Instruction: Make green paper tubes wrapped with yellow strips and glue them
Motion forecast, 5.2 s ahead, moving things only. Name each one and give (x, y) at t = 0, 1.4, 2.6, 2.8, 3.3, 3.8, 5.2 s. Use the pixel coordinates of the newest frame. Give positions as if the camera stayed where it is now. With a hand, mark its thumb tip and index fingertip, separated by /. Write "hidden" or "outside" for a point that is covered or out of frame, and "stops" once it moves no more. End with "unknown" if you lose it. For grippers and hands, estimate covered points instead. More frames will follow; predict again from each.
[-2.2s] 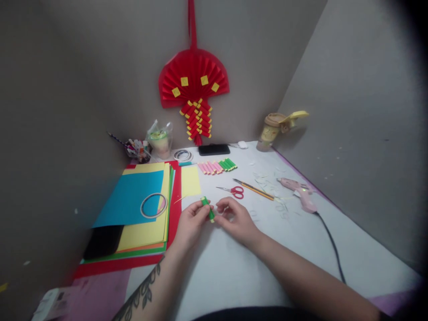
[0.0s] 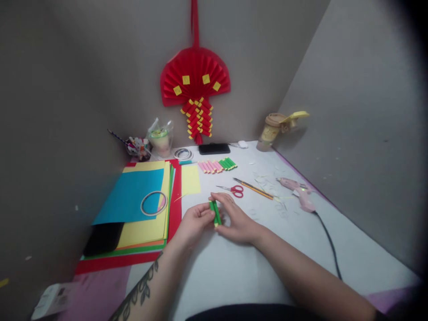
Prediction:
green paper tube with yellow ends: (215, 212) (213, 210) (210, 208) (210, 208) (210, 210) (205, 204) (209, 206)
pink hot glue gun: (300, 191) (300, 191) (297, 187) (297, 187) (280, 198) (231, 210) (231, 213)
left hand: (217, 211)/(221, 205) (216, 208)/(217, 202) (214, 207)/(209, 202) (214, 209)/(209, 202) (213, 209)/(209, 203) (209, 207)/(205, 200) (211, 211)/(209, 201)
right hand: (218, 225)/(212, 195) (215, 224)/(209, 195) (296, 193)/(308, 192) (296, 198)/(306, 193) (283, 210)/(272, 204) (228, 224)/(225, 214) (228, 224)/(231, 224)

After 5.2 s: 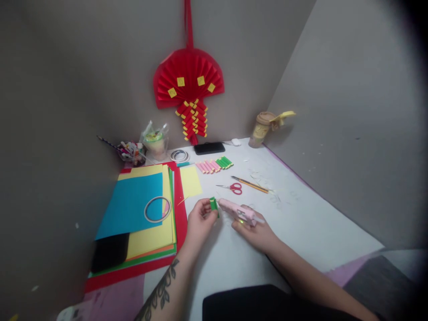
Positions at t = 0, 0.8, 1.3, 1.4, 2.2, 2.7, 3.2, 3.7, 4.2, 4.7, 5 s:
green paper tube with yellow ends: (215, 207) (210, 205) (207, 204) (206, 204) (203, 202) (205, 203) (207, 204) (206, 203) (205, 201) (202, 201) (201, 201)
pink hot glue gun: (239, 212) (239, 215) (238, 219) (238, 219) (240, 216) (298, 185) (302, 191) stops
left hand: (217, 211)/(213, 202) (214, 207)/(208, 199) (209, 203)/(204, 198) (208, 202)/(202, 198) (205, 201)/(199, 197) (207, 202)/(201, 198) (209, 203)/(203, 198) (208, 202)/(201, 198) (208, 201)/(203, 198) (204, 199)/(200, 198) (203, 199)/(199, 197)
right hand: (235, 222)/(237, 221) (235, 226)/(239, 226) (233, 229)/(241, 230) (233, 230)/(241, 230) (238, 225)/(236, 221) (301, 194)/(295, 191) (307, 198)/(307, 201) (216, 216)/(217, 202) stops

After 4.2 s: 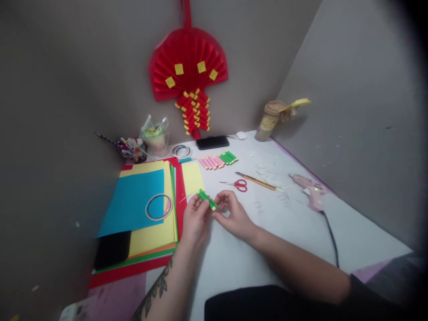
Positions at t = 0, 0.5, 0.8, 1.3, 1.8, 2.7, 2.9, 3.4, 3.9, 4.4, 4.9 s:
green paper tube with yellow ends: (207, 200) (204, 199) (203, 199) (202, 199) (207, 200) (213, 204) (213, 204) (211, 206) stops
left hand: (210, 199)/(205, 196) (206, 198)/(202, 196) (205, 198)/(201, 195) (204, 198)/(200, 195) (209, 200)/(207, 194) (216, 204)/(215, 194) (215, 203)/(215, 195) stops
right hand: (215, 214)/(218, 199) (216, 216)/(219, 199) (216, 216)/(220, 200) (217, 210)/(220, 197) (218, 208)/(221, 197) (220, 206)/(223, 194) stops

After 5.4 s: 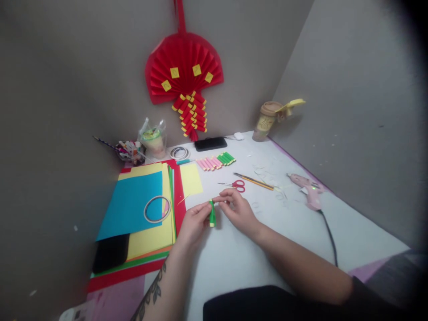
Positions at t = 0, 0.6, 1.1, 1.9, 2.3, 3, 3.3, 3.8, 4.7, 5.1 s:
green paper tube with yellow ends: (212, 214) (216, 218) (216, 219) (213, 224) (217, 199) (215, 215) (213, 210) (211, 204) stops
left hand: (213, 204)/(217, 203) (218, 209)/(224, 211) (218, 210)/(224, 211) (218, 215)/(223, 215) (202, 201)/(200, 198) (212, 209)/(213, 209) (218, 217)/(212, 202) (214, 207)/(203, 197) (211, 206)/(200, 195) (213, 206)/(201, 194)
right hand: (221, 203)/(222, 196) (220, 204)/(222, 201) (219, 206)/(220, 195) (218, 214)/(221, 212) (226, 195)/(229, 196) (221, 208)/(224, 208) (222, 205)/(224, 205) (222, 202)/(224, 203) (220, 204)/(223, 206) (219, 205)/(222, 207)

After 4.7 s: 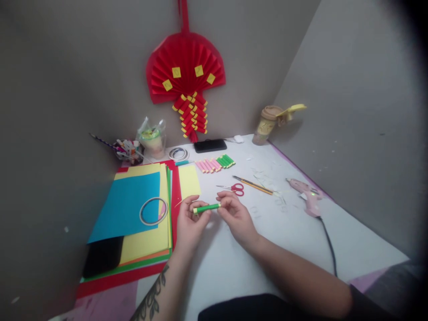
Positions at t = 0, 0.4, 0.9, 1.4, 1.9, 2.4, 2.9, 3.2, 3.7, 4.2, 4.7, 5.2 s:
green paper tube with yellow ends: (207, 208) (206, 208) (203, 209) (203, 209) (204, 208) (211, 201) (211, 204) (210, 204) (212, 203) (203, 204) (223, 226) (222, 232)
left hand: (209, 210)/(198, 198) (211, 210)/(199, 197) (211, 209)/(195, 195) (211, 210)/(194, 195) (208, 209)/(194, 197) (203, 207)/(194, 203) (201, 208)/(200, 208) (200, 207)/(200, 208) (202, 207)/(200, 206) (192, 203)/(190, 203) (213, 217)/(211, 219) (214, 219)/(213, 222)
right hand: (219, 208)/(221, 209) (217, 209)/(221, 211) (214, 211)/(218, 213) (215, 211)/(217, 212) (215, 210)/(218, 211) (221, 203)/(224, 206) (221, 204)/(225, 207) (220, 205)/(224, 206) (222, 204)/(224, 205) (228, 197)/(229, 195) (224, 203)/(223, 203) (217, 219)/(217, 217)

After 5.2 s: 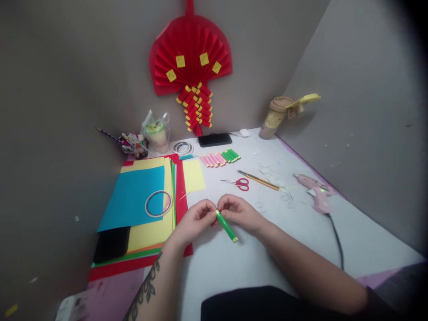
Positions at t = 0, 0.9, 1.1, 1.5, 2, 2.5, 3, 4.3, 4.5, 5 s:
green paper tube with yellow ends: (226, 226) (226, 203) (227, 204) (226, 204) (221, 205) (220, 205) (219, 204) (216, 194) stops
left hand: (218, 212)/(217, 215) (214, 206)/(215, 205) (215, 207)/(215, 198) (215, 208)/(215, 205) (214, 206)/(215, 208) (214, 206)/(215, 208) (215, 207)/(215, 209) (204, 199)/(202, 200) (205, 200)/(203, 201) (207, 200)/(206, 201)
right hand: (220, 213)/(221, 211) (221, 205)/(219, 203) (221, 205)/(221, 204) (222, 205)/(222, 205) (223, 204)/(222, 206) (221, 205)/(220, 207) (221, 203)/(219, 206) (228, 196)/(230, 194) (229, 195)/(231, 194) (229, 192)/(234, 198)

